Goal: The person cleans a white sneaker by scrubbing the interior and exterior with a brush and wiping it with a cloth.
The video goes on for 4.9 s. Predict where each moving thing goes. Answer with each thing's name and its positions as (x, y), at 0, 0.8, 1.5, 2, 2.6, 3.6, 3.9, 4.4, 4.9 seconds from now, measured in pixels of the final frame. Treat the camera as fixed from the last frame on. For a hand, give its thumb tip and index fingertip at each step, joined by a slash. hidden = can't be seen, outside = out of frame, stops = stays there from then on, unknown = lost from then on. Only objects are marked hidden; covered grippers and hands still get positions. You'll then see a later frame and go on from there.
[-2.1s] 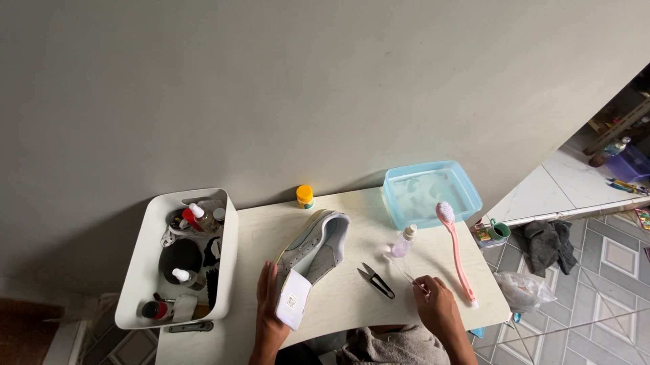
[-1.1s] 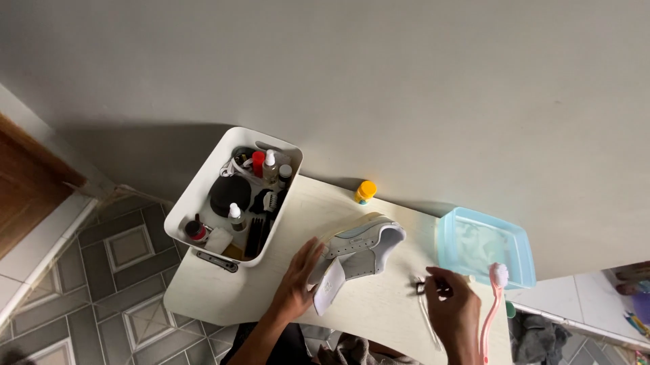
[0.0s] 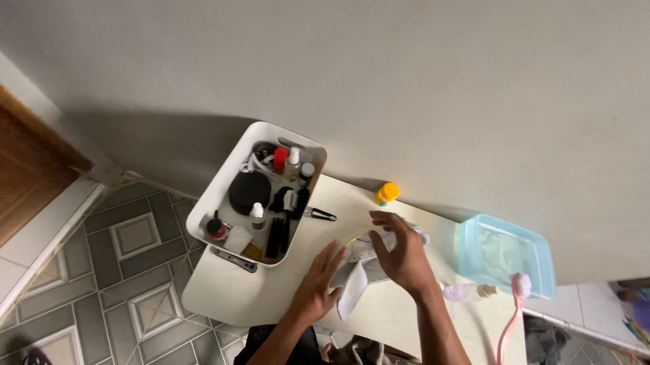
white sneaker: (364, 259) (382, 259) (381, 261) (382, 260) (381, 260) (391, 261) stops
clear toothbrush: (452, 314) (452, 314) (452, 314) (452, 314) (452, 314) (452, 314) (452, 314) (528, 305) hidden
small spray bottle of lilac liquid: (467, 293) (475, 290) (389, 287) (396, 287) (392, 288) (454, 260) stops
left hand: (345, 284)/(343, 249) (346, 285)/(356, 255) stops
right hand: (372, 233)/(371, 216) (478, 290)/(494, 279) (381, 302)/(386, 273) (387, 299)/(392, 275) (382, 304)/(386, 276) (447, 257)/(472, 242) (449, 309)/(465, 296) (523, 322)/(517, 314) (500, 252)/(496, 256)

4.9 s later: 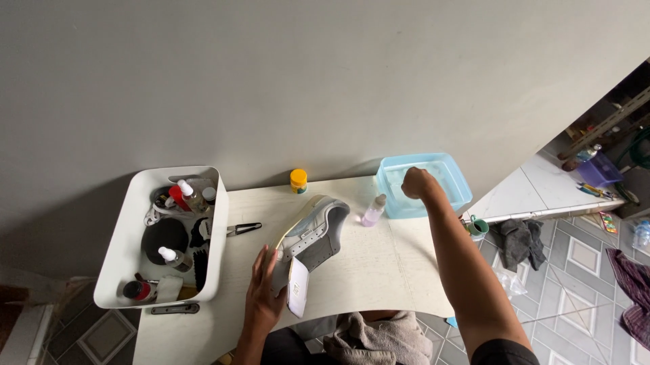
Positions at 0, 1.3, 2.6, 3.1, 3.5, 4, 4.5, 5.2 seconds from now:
clear toothbrush: hidden (406, 208) (321, 271) (337, 258) (328, 264) (324, 267) (337, 277) (339, 264)
left hand: (285, 283)/(274, 252) (289, 282)/(273, 253) (292, 288)/(286, 256) (291, 287)/(285, 253) (290, 285)/(281, 251) (291, 286)/(282, 251) (291, 289)/(289, 259) (292, 282)/(275, 254)
right hand: (414, 185)/(413, 189) (421, 226)/(418, 210) (341, 278)/(333, 271) (349, 269)/(342, 260) (342, 276)/(334, 268) (343, 273)/(336, 267) (355, 293)/(347, 287) (353, 284)/(345, 274)

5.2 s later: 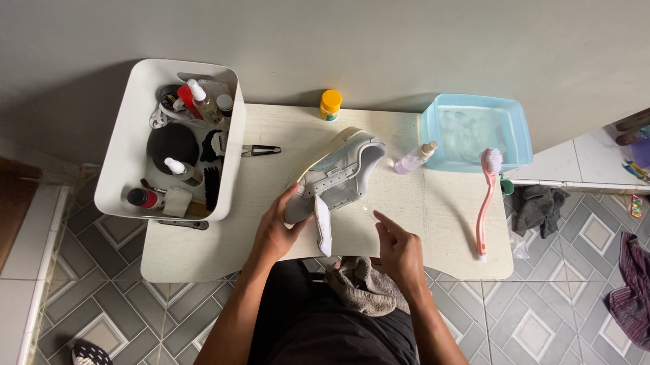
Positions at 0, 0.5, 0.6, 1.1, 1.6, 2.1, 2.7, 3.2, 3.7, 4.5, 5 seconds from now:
clear toothbrush: (370, 212) (373, 202) (358, 206) (368, 195) (371, 192) (357, 202) (365, 201) (364, 203) (361, 219) (366, 215) (351, 213)
left hand: (311, 218)/(297, 186) (311, 222)/(304, 188) (310, 222)/(303, 187) (310, 221)/(301, 186) (310, 221)/(302, 187) (310, 222)/(303, 187) (311, 224)/(312, 194) (310, 221)/(305, 185) stops
right hand: (377, 232)/(369, 221) (376, 218)/(369, 209) (365, 223)/(358, 212) (375, 210)/(368, 197) (378, 207)/(371, 195) (367, 216)/(358, 207) (373, 211)/(368, 205) (370, 217)/(363, 209) (376, 232)/(369, 223) (378, 228)/(369, 220) (366, 222)/(357, 214)

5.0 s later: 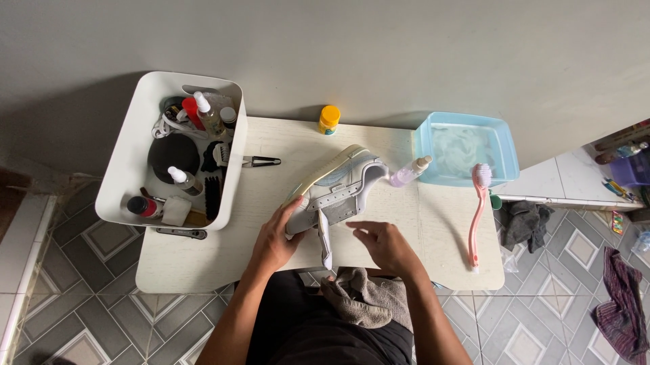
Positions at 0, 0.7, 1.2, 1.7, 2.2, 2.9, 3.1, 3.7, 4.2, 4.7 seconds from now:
clear toothbrush: (347, 223) (360, 206) (369, 202) (364, 206) (476, 173) (468, 189) (407, 220) (374, 225) (372, 215) (369, 212)
left hand: (307, 233)/(303, 196) (307, 231)/(299, 195) (309, 231)/(301, 197) (309, 231)/(300, 198) (310, 230)/(296, 195) (310, 230)/(296, 197) (309, 231)/(297, 197) (308, 236)/(313, 206) (308, 235)/(306, 201) (308, 234)/(305, 199)
right hand: (362, 232)/(353, 224) (369, 219)/(363, 211) (374, 213)/(370, 211) (367, 218)/(365, 215) (481, 196)/(482, 192) (478, 209)/(476, 200) (420, 239)/(417, 232) (380, 237)/(375, 233) (374, 224)/(371, 221) (369, 224)/(366, 222)

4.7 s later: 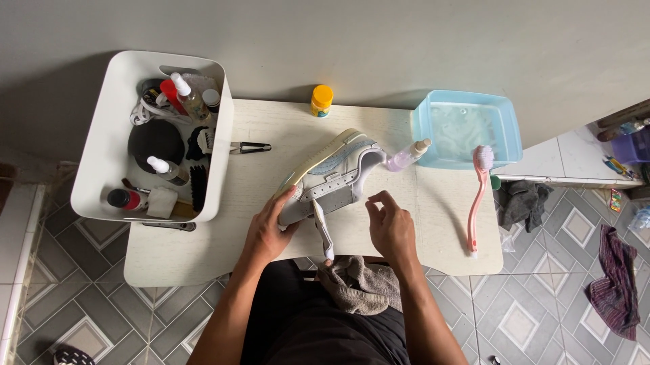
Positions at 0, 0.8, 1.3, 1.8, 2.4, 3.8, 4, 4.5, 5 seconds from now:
clear toothbrush: (366, 199) (371, 195) (371, 192) (372, 191) (358, 201) (374, 211) (376, 209) (372, 211) (437, 192)
left hand: (302, 222)/(297, 186) (303, 220)/(295, 187) (303, 221)/(294, 186) (306, 220)/(292, 185) (306, 219)/(291, 186) (304, 219)/(291, 186) (305, 220)/(290, 185) (305, 223)/(297, 188) (293, 220)/(278, 185)
right hand: (365, 211)/(362, 208) (375, 207)/(372, 206) (372, 205)/(370, 203) (373, 202)/(371, 200) (368, 207)/(363, 203) (385, 230)/(381, 228) (384, 227)/(379, 227) (373, 226)/(369, 225) (435, 212)/(437, 208)

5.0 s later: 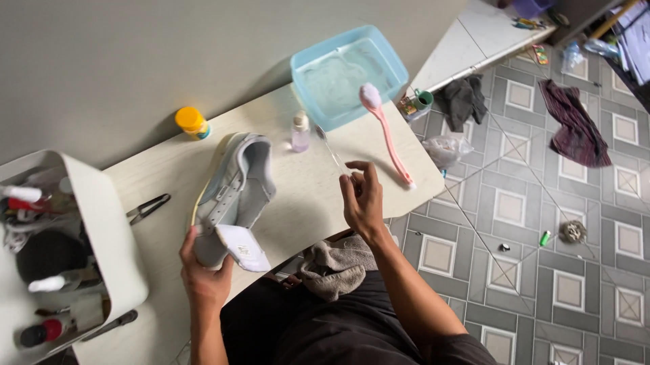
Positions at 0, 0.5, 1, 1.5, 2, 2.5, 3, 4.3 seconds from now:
white sneaker: (232, 199) (227, 196) (230, 197) (234, 202) (231, 204) (229, 203) (240, 197) (245, 191)
clear toothbrush: (334, 155) (343, 140) (340, 136) stops
grey-beige cloth: (333, 266) (333, 266) (333, 266) (333, 266) (342, 263) (315, 242) (321, 250) (333, 246)
left hand: (227, 251)/(190, 229) (226, 251)/(185, 233) (228, 252)/(186, 232) (234, 248)/(194, 231) (232, 250)/(196, 228) (236, 250)/(204, 226) (236, 251)/(222, 227) (229, 244)/(218, 226)
right hand: (342, 175)/(344, 169) (349, 155)/(350, 147) (343, 159)/(355, 139) (373, 242)/(377, 237) (328, 299)/(329, 296) (302, 198)/(303, 199) (279, 211)/(280, 206) (263, 221)/(256, 209)

